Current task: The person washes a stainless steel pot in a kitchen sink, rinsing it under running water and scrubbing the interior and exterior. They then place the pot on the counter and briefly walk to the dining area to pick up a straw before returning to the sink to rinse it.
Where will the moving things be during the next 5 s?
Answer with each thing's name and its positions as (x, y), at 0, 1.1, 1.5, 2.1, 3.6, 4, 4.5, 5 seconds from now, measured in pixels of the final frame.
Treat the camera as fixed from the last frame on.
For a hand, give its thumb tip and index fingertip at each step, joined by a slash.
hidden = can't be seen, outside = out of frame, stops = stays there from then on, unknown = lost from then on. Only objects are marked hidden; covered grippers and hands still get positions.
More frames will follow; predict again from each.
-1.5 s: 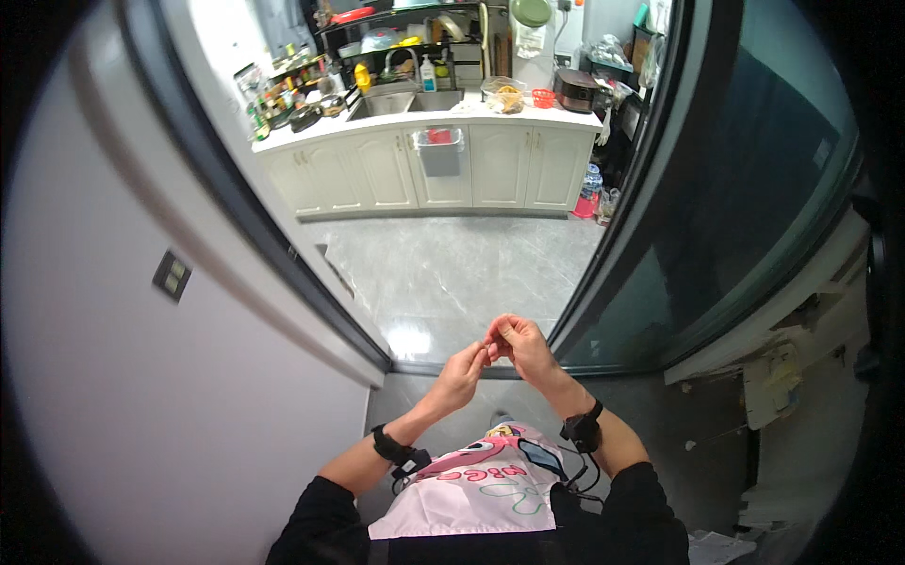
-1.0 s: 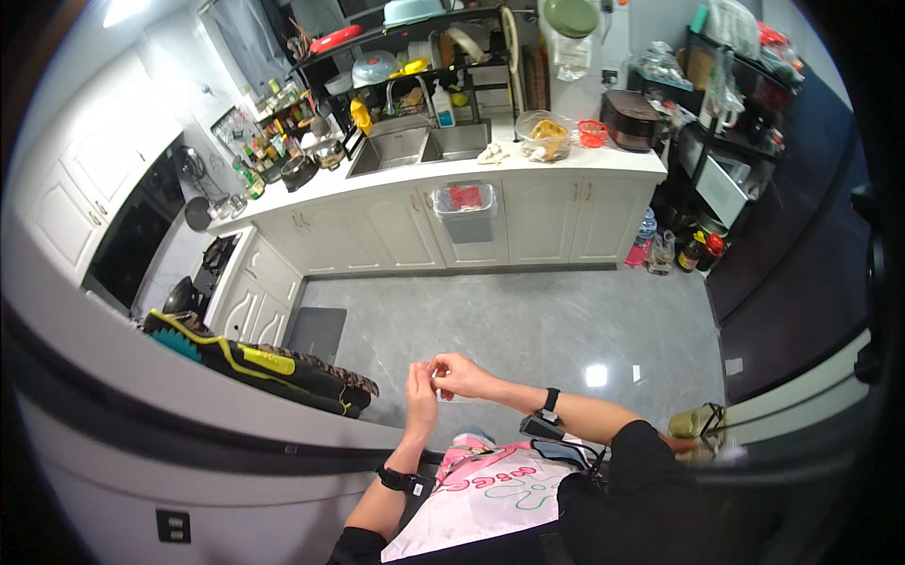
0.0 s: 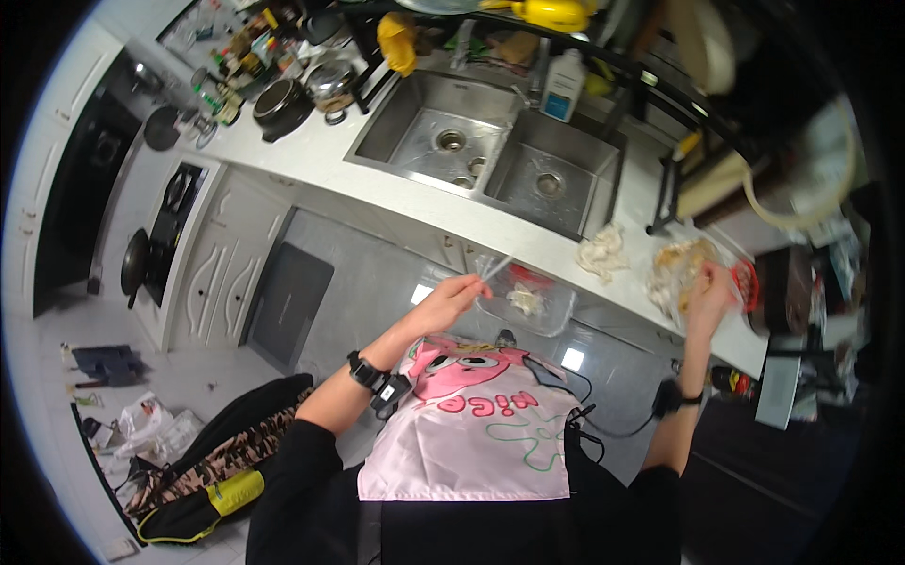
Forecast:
thin pale drinking straw: (493, 271) (455, 144) (462, 149) stops
left hand: (486, 285)/(494, 298) (399, 171)/(397, 168) stops
right hand: (692, 277)/(696, 266) (472, 145)/(473, 146) (469, 150)/(472, 153) (466, 155)/(471, 161) (469, 149)/(474, 150) (469, 146)/(472, 146) (467, 144)/(469, 148) (459, 144)/(461, 147)

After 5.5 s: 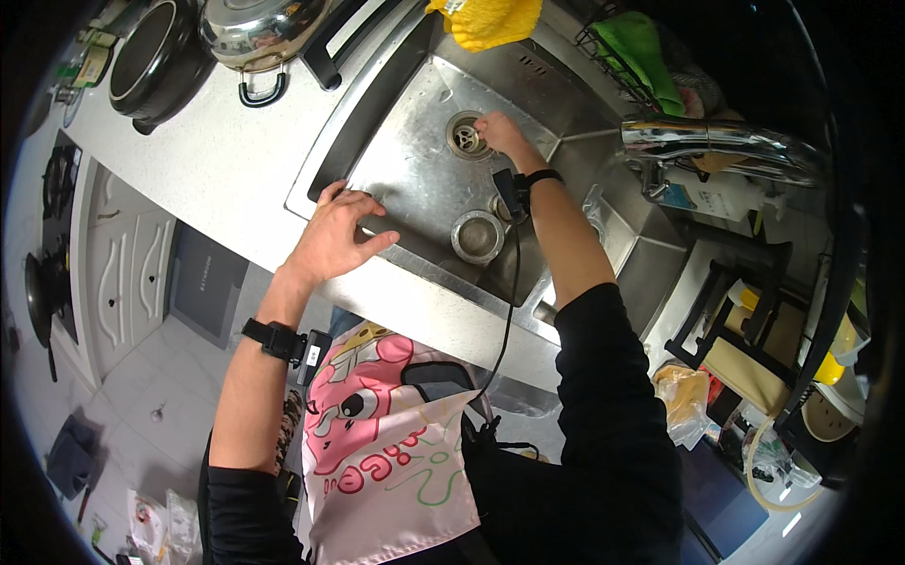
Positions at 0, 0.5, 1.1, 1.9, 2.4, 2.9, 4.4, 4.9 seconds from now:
right hand: (479, 128)/(479, 130) (475, 120)/(477, 122) (471, 110)/(476, 114) (471, 108)/(477, 113) (476, 125)/(478, 128) (480, 129)/(480, 130) (484, 119)/(482, 121) (488, 116)/(487, 124)

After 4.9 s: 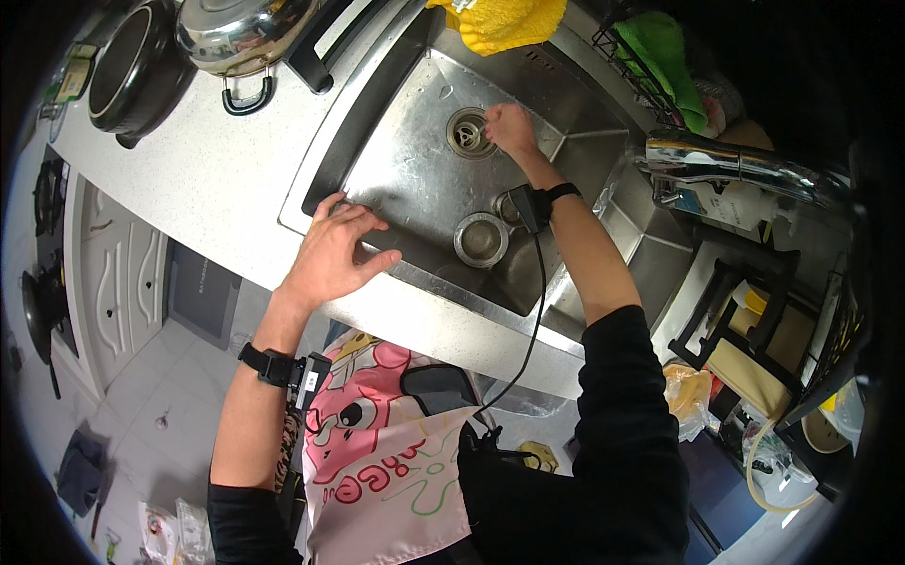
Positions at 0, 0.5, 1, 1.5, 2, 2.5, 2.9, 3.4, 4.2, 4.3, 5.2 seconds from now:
right hand: (489, 111)/(488, 119) (498, 144)/(498, 153) (496, 128)/(497, 130) (506, 130)/(507, 129) (496, 137)/(497, 136) (508, 136)/(507, 138) (500, 136)/(500, 137) (495, 127)/(494, 127) (491, 129)/(493, 127) (489, 127)/(491, 125) (487, 134)/(491, 133)

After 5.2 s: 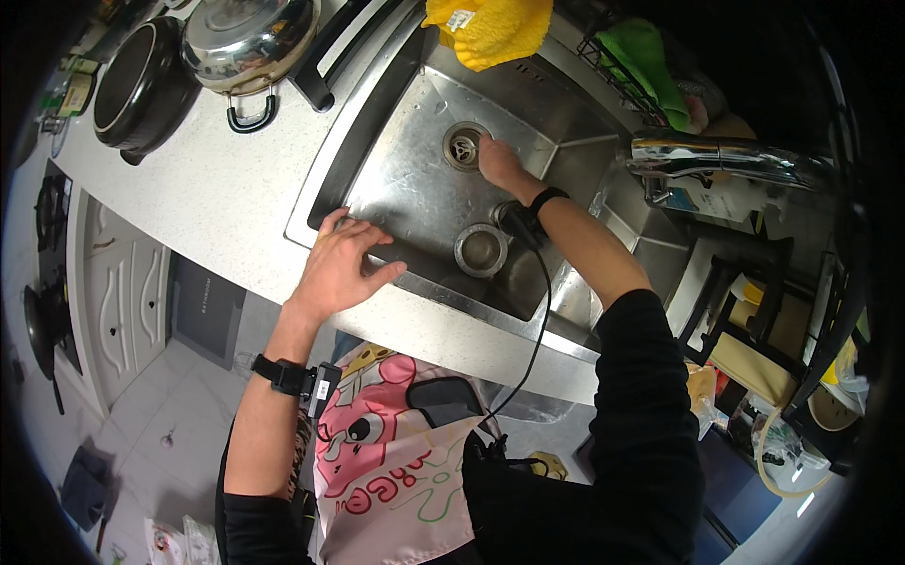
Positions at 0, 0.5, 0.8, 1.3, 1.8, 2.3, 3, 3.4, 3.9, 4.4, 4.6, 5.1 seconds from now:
right hand: (481, 147)/(485, 146) (478, 147)/(481, 148) (481, 145)/(485, 145) (481, 137)/(482, 137) (489, 137)/(488, 137) (485, 146)/(484, 144) (478, 151)/(478, 152) (480, 159)/(481, 162) (478, 166)/(479, 161) (478, 166)/(481, 169) (480, 155)/(482, 156) (498, 179)/(482, 164)

